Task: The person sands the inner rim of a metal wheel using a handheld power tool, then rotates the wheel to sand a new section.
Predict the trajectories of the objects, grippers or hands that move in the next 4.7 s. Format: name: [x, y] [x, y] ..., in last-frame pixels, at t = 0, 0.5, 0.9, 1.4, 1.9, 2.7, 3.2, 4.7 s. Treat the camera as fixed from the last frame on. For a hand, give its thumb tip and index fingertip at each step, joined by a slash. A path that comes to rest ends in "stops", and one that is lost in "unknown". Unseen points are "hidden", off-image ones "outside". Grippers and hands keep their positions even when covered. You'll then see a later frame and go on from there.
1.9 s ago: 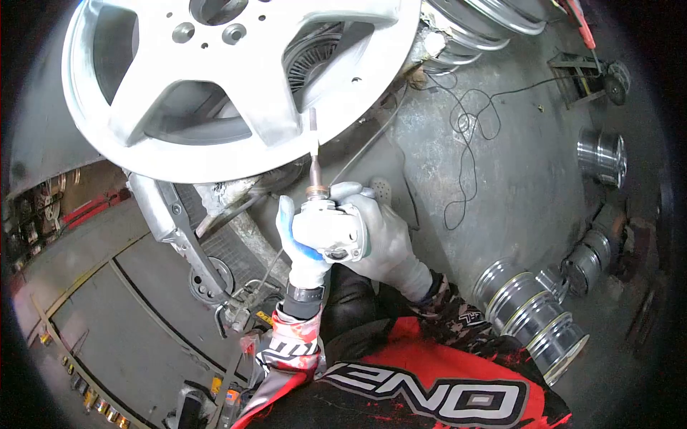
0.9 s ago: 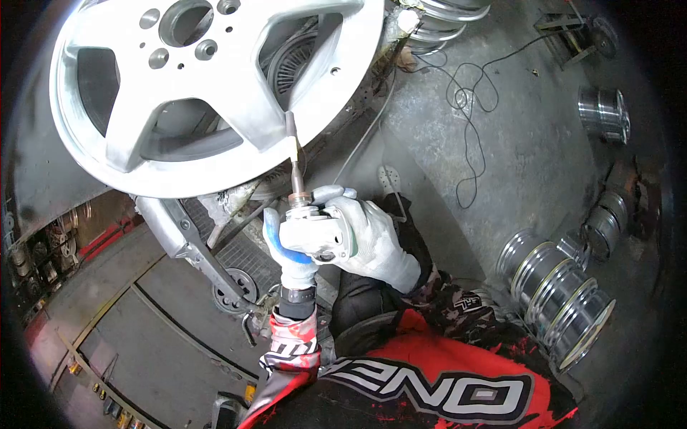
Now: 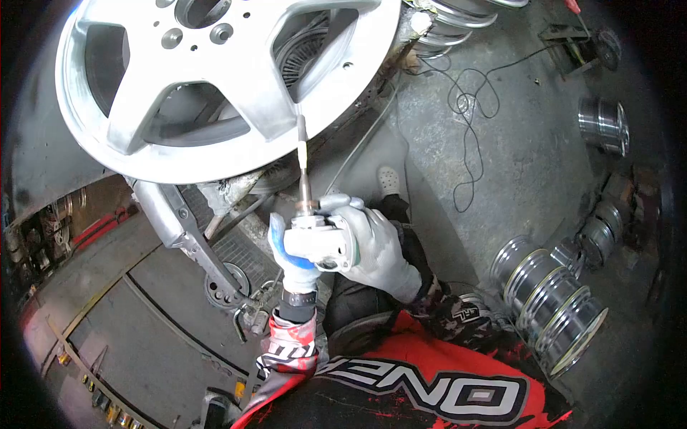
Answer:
DCA angle grinder with sanding bit: [316, 240] [334, 203] [343, 203] [349, 202] [355, 193] [359, 197] [350, 209] [335, 224]
left hand: [263, 212]/[323, 197] [274, 175]/[345, 159] [283, 179]/[352, 164] [288, 176]/[352, 159] [294, 166]/[358, 151] [303, 174]/[354, 161] [314, 186]/[337, 170] [284, 205]/[306, 193]
right hand: [331, 251]/[339, 210] [334, 224]/[350, 172] [344, 227]/[357, 179] [345, 225]/[349, 176] [354, 223]/[363, 161] [353, 227]/[362, 165] [344, 236]/[353, 183] [334, 236]/[342, 198]

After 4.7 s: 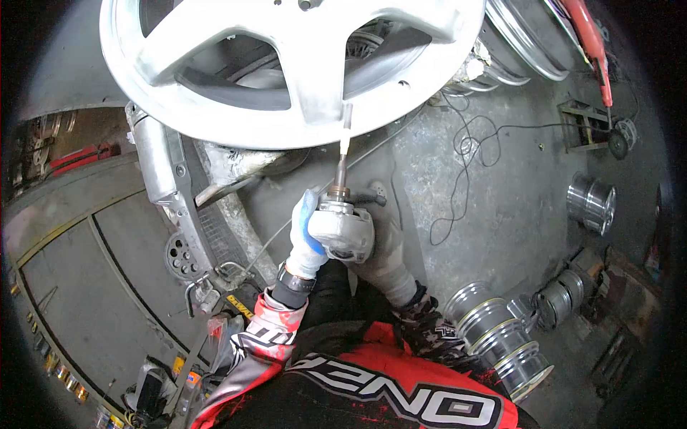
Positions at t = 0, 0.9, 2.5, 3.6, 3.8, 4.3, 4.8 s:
DCA angle grinder with sanding bit: [341, 227] [337, 238] [425, 230] [420, 235] [413, 240] [408, 241] [405, 242]
left hand: [295, 195]/[320, 189] [297, 206]/[331, 202] [387, 200]/[406, 181] [425, 224]/[428, 214] [410, 232]/[422, 215] [408, 239]/[419, 219] [404, 238]/[419, 221]
right hand: [336, 239]/[359, 205] [334, 250]/[352, 219] [391, 246]/[400, 214] [439, 237]/[422, 205] [431, 241]/[414, 209] [427, 245]/[408, 213] [412, 247]/[394, 223]

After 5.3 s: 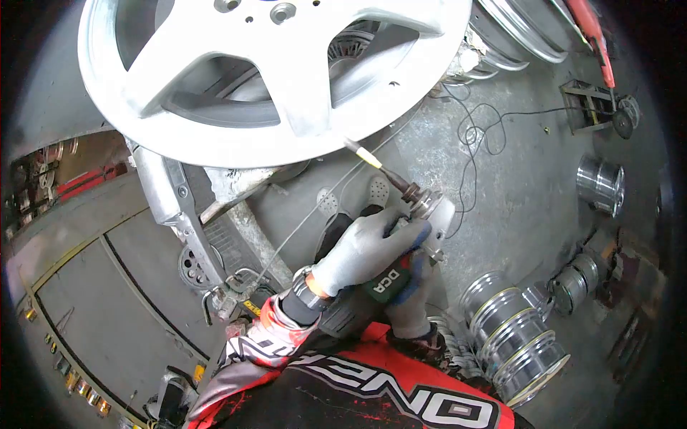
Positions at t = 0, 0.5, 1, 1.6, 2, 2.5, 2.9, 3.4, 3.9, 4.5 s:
DCA angle grinder with sanding bit: [409, 246] [401, 248] [403, 248] [415, 241] [408, 246] [410, 243] [411, 244] [414, 225] [412, 238] [419, 230]
left hand: [410, 239]/[420, 224] [416, 228]/[397, 231] [409, 228]/[401, 220] [427, 221]/[409, 223] [419, 227]/[407, 221] [415, 235]/[423, 219] [419, 235]/[417, 220] [422, 198]/[409, 210] [419, 213]/[410, 220] [427, 211]/[424, 209]
right hand: [424, 248]/[403, 224] [420, 249]/[394, 224] [418, 248]/[399, 224] [430, 241]/[405, 218] [424, 243]/[402, 221] [424, 242]/[401, 220] [425, 243]/[401, 222] [411, 232]/[402, 210] [412, 240]/[406, 219] [428, 231]/[400, 223]

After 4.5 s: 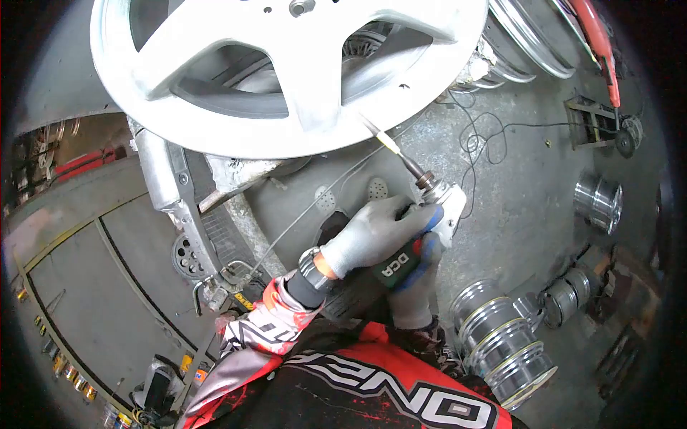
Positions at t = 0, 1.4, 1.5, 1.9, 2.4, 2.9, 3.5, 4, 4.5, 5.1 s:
DCA angle grinder with sanding bit: [419, 232] [457, 215] [451, 221] [465, 210] [484, 195] [448, 223] [456, 219] [455, 218] [468, 207] [450, 218]
left hand: [428, 214]/[425, 211] [463, 193]/[449, 201] [467, 195]/[445, 204] [473, 198]/[464, 196] [495, 175]/[486, 182] [455, 204]/[447, 208] [465, 195]/[457, 201] [465, 196]/[457, 203] [479, 184]/[467, 189] [458, 196]/[446, 202]
right hand: [427, 234]/[400, 224] [474, 219]/[446, 195] [467, 224]/[441, 201] [476, 216]/[455, 195] [493, 199]/[478, 177] [456, 228]/[436, 210] [472, 224]/[448, 207] [470, 222]/[453, 202] [472, 217]/[463, 198] [441, 227]/[438, 207]

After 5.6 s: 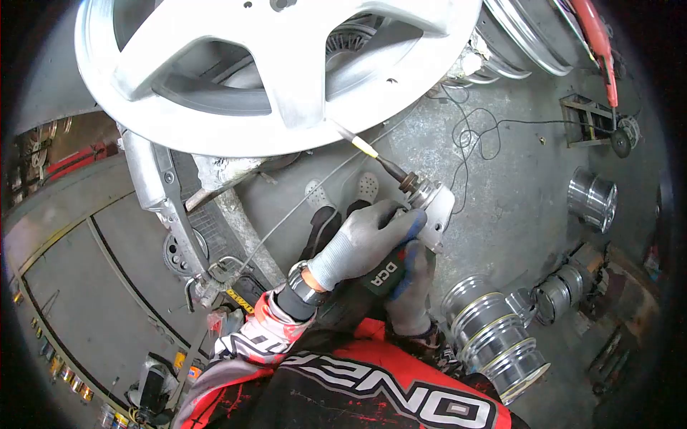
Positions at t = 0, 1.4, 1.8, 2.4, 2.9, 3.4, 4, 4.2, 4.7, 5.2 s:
DCA angle grinder with sanding bit: [406, 236] [408, 243] [406, 242] [410, 240] [402, 243] [452, 216] [407, 239] [434, 222] [413, 234] [429, 227]
left hand: [420, 224]/[413, 212] [417, 218]/[404, 226] [413, 221]/[406, 222] [421, 221]/[407, 223] [410, 226]/[412, 219] [461, 196]/[451, 199] [410, 219]/[405, 220] [441, 205]/[432, 202] [417, 216]/[413, 216] [434, 206]/[429, 197]
right hand: [407, 241]/[404, 219] [408, 246]/[402, 228] [410, 245]/[401, 227] [413, 244]/[405, 224] [417, 243]/[401, 220] [432, 233]/[442, 209] [406, 244]/[404, 218] [438, 224]/[427, 199] [414, 242]/[412, 215] [424, 237]/[435, 209]

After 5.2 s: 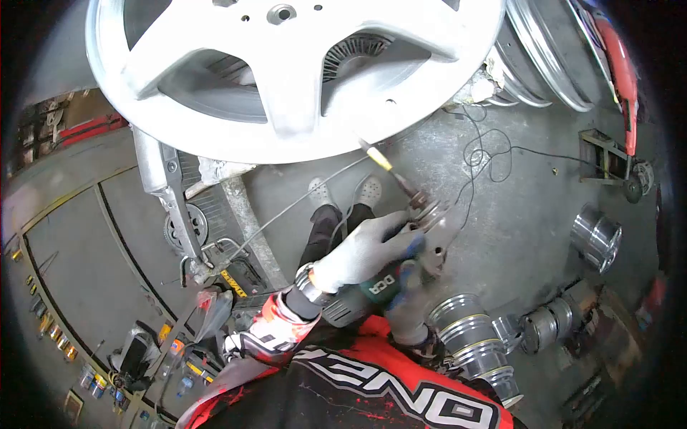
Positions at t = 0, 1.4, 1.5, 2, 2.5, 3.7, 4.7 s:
DCA angle grinder with sanding bit: [408, 252] [388, 253] [399, 252] [414, 252] [418, 253] [405, 257] [407, 257]
left hand: [413, 234]/[414, 223] [390, 244]/[392, 231] [402, 241]/[402, 228] [413, 241]/[412, 233] [408, 246]/[411, 228] [394, 249]/[393, 235] [395, 257]/[405, 238]
right hand: [401, 261]/[420, 234] [377, 265]/[408, 233] [387, 261]/[411, 232] [413, 257]/[403, 229] [417, 255]/[406, 234] [399, 261]/[401, 234] [401, 262]/[407, 232]

